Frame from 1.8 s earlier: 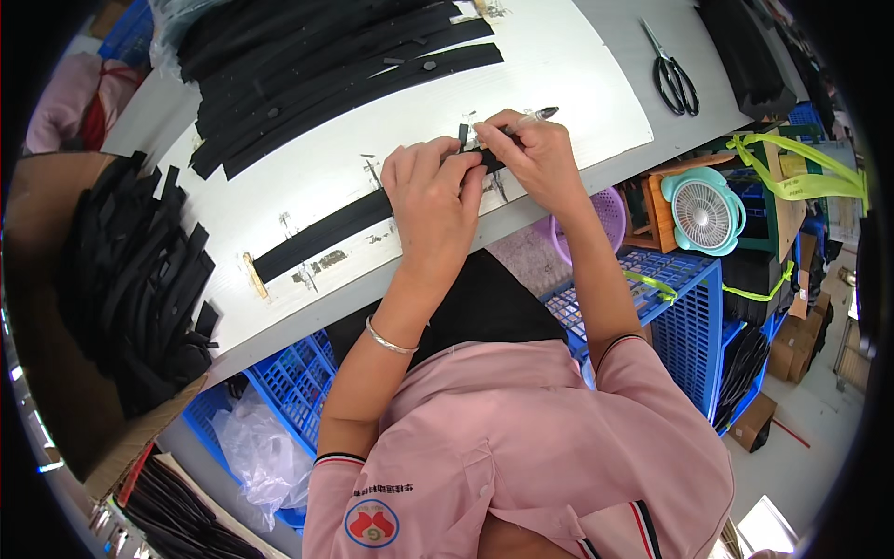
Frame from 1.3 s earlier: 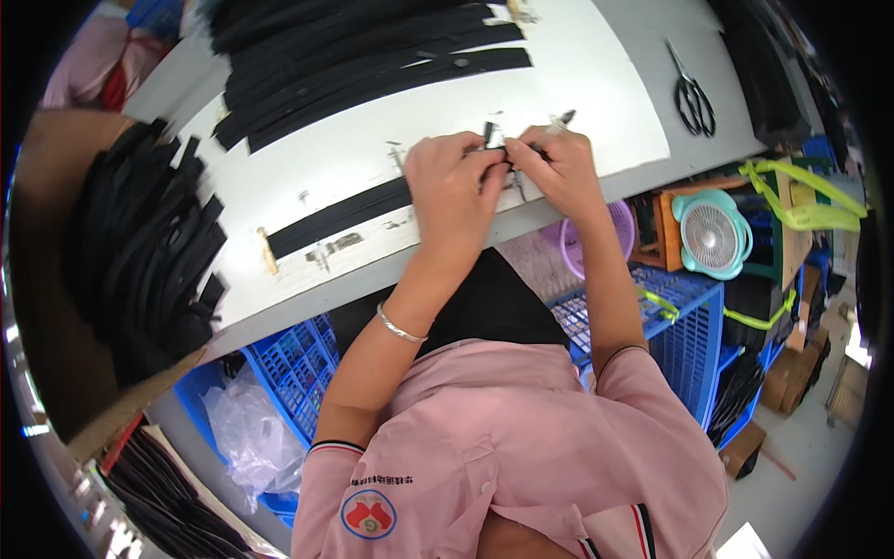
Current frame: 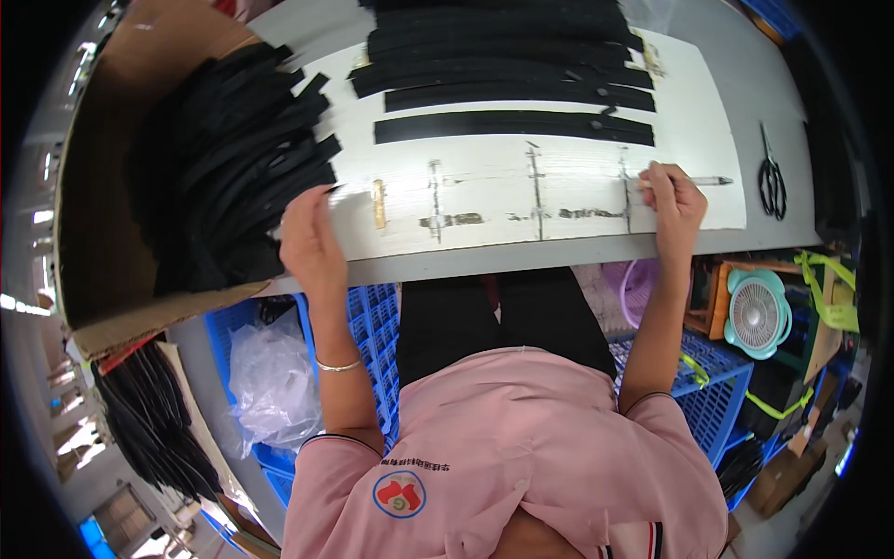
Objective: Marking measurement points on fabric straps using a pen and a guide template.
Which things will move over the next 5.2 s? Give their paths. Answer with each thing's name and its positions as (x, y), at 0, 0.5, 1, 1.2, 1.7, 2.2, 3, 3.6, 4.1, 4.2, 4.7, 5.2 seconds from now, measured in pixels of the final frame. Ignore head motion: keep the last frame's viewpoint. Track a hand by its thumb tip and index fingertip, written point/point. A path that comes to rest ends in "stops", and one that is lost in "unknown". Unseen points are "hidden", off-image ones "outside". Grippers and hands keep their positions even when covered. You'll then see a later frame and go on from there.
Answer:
clear marking pen: (691, 180) (598, 247) (671, 244) (676, 247) (657, 240) (495, 162) (481, 177) (605, 161) (587, 164) (584, 167) (571, 174) (685, 177)
black zipper strap: (265, 212) (467, 203) (527, 193) (526, 193) (515, 188) (513, 193) (513, 191) (516, 189) (522, 189) (524, 190) (527, 188) (544, 188)
left hand: (330, 202)/(332, 191) (560, 188)/(574, 155) (467, 236)/(462, 200) (443, 245)/(433, 204) (450, 237)/(433, 193) (454, 238)/(432, 195) (453, 238)/(432, 194) (447, 240)/(430, 197) (524, 206)/(523, 186) (523, 203)/(522, 188) (521, 200)/(520, 186) (526, 197)/(537, 180)
right hand: (653, 165)/(643, 169) (583, 217)/(589, 188) (659, 217)/(666, 188) (662, 215)/(668, 188) (638, 198)/(633, 172) (449, 171)/(455, 174) (448, 192)/(454, 194) (554, 160)/(549, 165) (544, 162)/(544, 166) (544, 162)/(544, 166) (540, 181)/(541, 185) (655, 162)/(641, 167)

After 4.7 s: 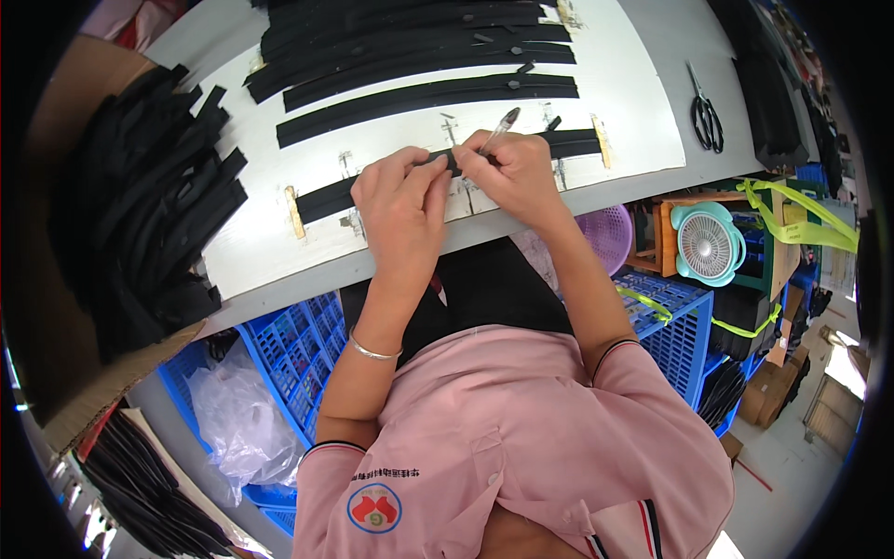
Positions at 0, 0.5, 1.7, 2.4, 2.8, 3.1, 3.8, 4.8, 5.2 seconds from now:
clear marking pen: (492, 140) (613, 123) (586, 130) (628, 138) (621, 129) (618, 125) (608, 121) (617, 131) (611, 145)
black zipper strap: (447, 164) (459, 162) (445, 169) (442, 147) (433, 84) stops
black zipper strap: hidden hidden hidden hidden hidden hidden hidden (324, 192) (347, 195)
bunch of black zipper straps: hidden hidden hidden (156, 212) (156, 212) (150, 209) (166, 220) (168, 228) (168, 228)
left hand: (442, 177)/(439, 163) (448, 173)/(456, 153) (536, 157)/(535, 150) (490, 145)/(524, 103) (340, 146)/(356, 109) (177, 206)/(157, 167) (188, 232)/(166, 197) (485, 163)/(492, 137) (460, 164)/(461, 148)
right hand: (459, 153)/(461, 157) (580, 113)/(565, 120) (553, 124)/(548, 128) (584, 130)/(574, 140) (583, 121)/(573, 130) (580, 117)/(570, 127) (569, 116)/(560, 125) (581, 111)/(570, 98) (578, 115)/(575, 102)

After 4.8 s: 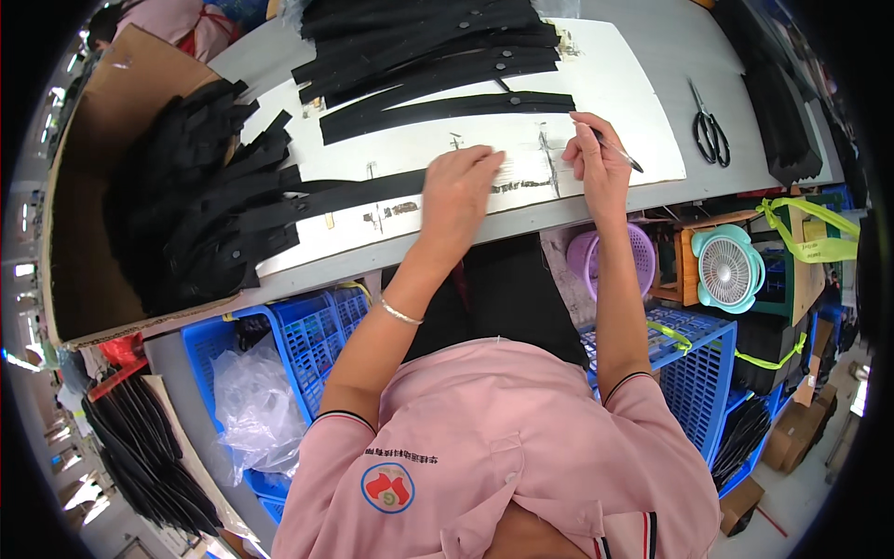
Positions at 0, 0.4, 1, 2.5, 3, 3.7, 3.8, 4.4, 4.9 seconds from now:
clear marking pen: (612, 145) (608, 159) (524, 210) (590, 206) (602, 146) (582, 152) (597, 150) (596, 148) (576, 141)
black zipper strap: (356, 193) (374, 197) (380, 202) (462, 175) stops
left hand: (493, 176)/(497, 153) (471, 177)/(472, 163) (460, 207)/(454, 178) (508, 223)/(505, 178) (511, 223)/(507, 178) (509, 221)/(507, 176) (508, 222)/(507, 176) (503, 222)/(496, 176) (468, 225)/(457, 183)
right hand: (577, 128)/(568, 118) (575, 133)/(573, 121) (503, 189)/(498, 173) (572, 187)/(578, 165) (564, 144)/(559, 146) (552, 147)/(551, 147) (556, 146)/(553, 151) (558, 150)/(556, 165) (527, 139)/(522, 145)

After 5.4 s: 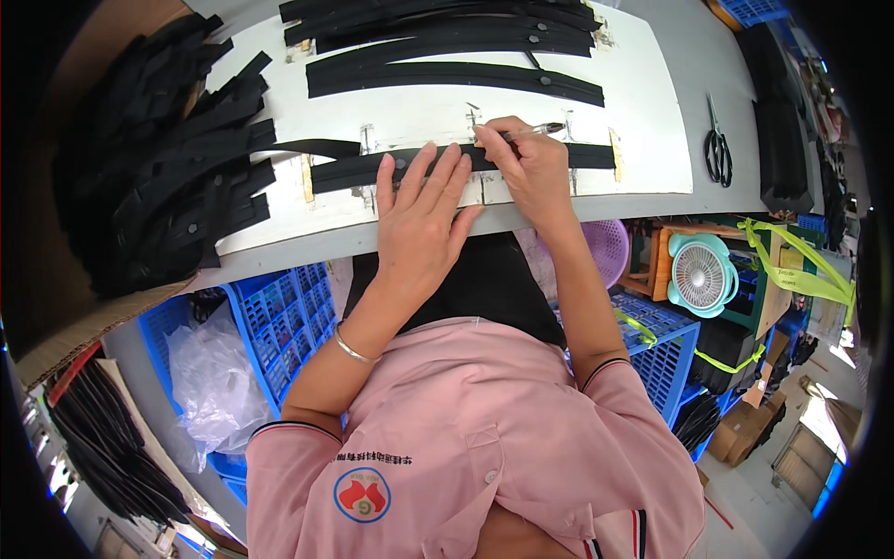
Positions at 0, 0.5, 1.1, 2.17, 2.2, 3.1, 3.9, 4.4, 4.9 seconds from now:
clear marking pen: (521, 133) (520, 139) (550, 132) (554, 130) (553, 129) (416, 125) (407, 141) (509, 206) (557, 160)
black zipper strap: (464, 159) (465, 158) (469, 155) (467, 153) (466, 152) (466, 155) (465, 157) (465, 150) (471, 90)
black zipper strap: (223, 157) (223, 157) (223, 157) (223, 157) (223, 157) (223, 157) (223, 157) (225, 162) (401, 163)
left hand: (473, 208)/(467, 160) (475, 208)/(465, 161) (346, 155)/(324, 128) (404, 219)/(378, 170) (404, 219)/(377, 169) (409, 222)/(371, 172) (408, 221)/(346, 163) (280, 167)/(280, 131) (455, 181)/(449, 140)
right hand: (480, 131)/(482, 135) (480, 146)/(483, 149) (498, 132)/(493, 147) (502, 130)/(497, 143) (503, 130)/(497, 143) (370, 144)/(380, 145) (369, 169)/(376, 167) (498, 182)/(491, 148) (532, 133)/(542, 103)

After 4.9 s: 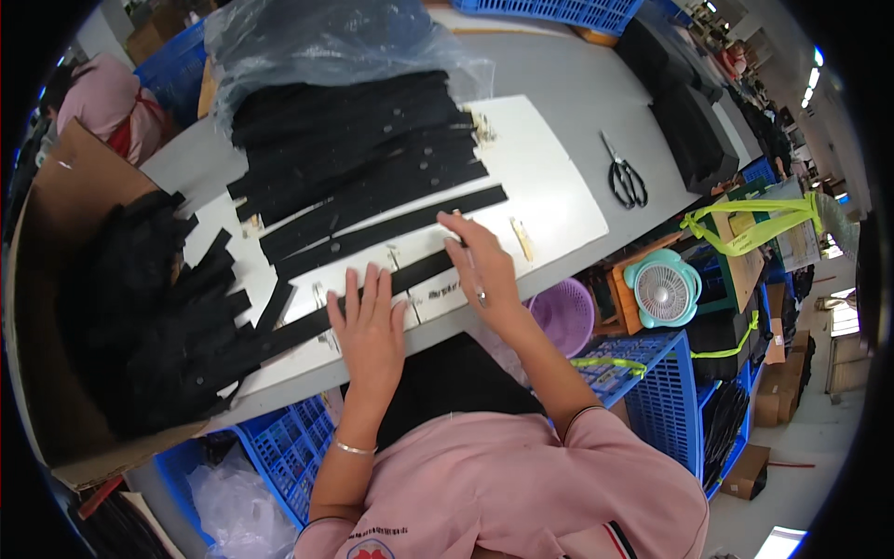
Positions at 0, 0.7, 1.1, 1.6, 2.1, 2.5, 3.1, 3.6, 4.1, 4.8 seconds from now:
clear marking pen: (471, 263) (524, 293) (529, 227) (510, 228) (510, 234) (520, 229) (441, 243) (441, 253) (451, 246) (456, 237)
black zipper strap: (342, 310) (400, 284) (400, 284) (399, 285) (397, 286) (400, 286) (397, 290) stops
left hand: (398, 306)/(383, 274) (432, 316)/(423, 275) unknown
right hand: (445, 248)/(444, 220) (501, 279)/(502, 250) (495, 231)/(489, 225) (483, 234)/(482, 236) (484, 244)/(486, 252) (490, 244)/(489, 253) (409, 259)/(412, 264) (408, 273)/(415, 275) (418, 268)/(418, 276) (421, 259)/(421, 268)

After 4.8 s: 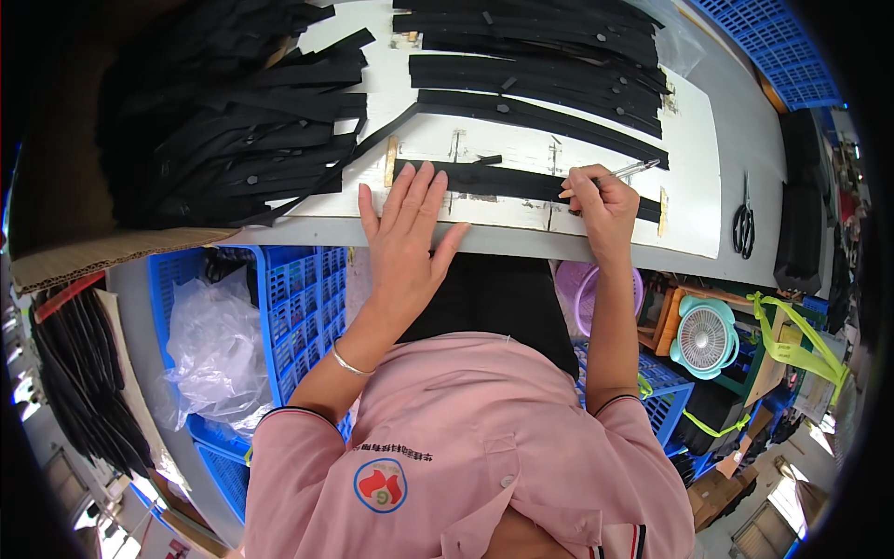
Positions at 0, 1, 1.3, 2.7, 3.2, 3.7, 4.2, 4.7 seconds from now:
clear marking pen: (615, 175) (530, 127) (502, 131) (577, 247) (598, 178) (609, 245) (598, 176) (524, 109)
black zipper strap: (552, 120) (552, 120) (552, 120) (552, 120) (556, 98) stops
black zipper strap: (534, 186) (531, 182) (532, 186) (531, 184) (544, 166) (538, 164) (544, 147) (544, 144)
black zipper strap: (314, 186) (314, 186) (314, 186) (321, 184) (355, 171) (407, 202) (422, 205) (422, 205)
left hand: (461, 228)/(443, 178) (469, 223)/(447, 175) (470, 223)/(449, 174) (386, 159)/(381, 134) (413, 145)/(424, 132) (509, 210)/(510, 198) (477, 176)/(463, 135) (485, 178)/(461, 135)
right hand: (571, 173)/(563, 181) (477, 139)/(480, 140) (457, 148)/(463, 147) (562, 200)/(563, 174) (585, 151)/(593, 122) (599, 217)/(610, 191) (552, 133)/(547, 110) (477, 116)/(478, 113)

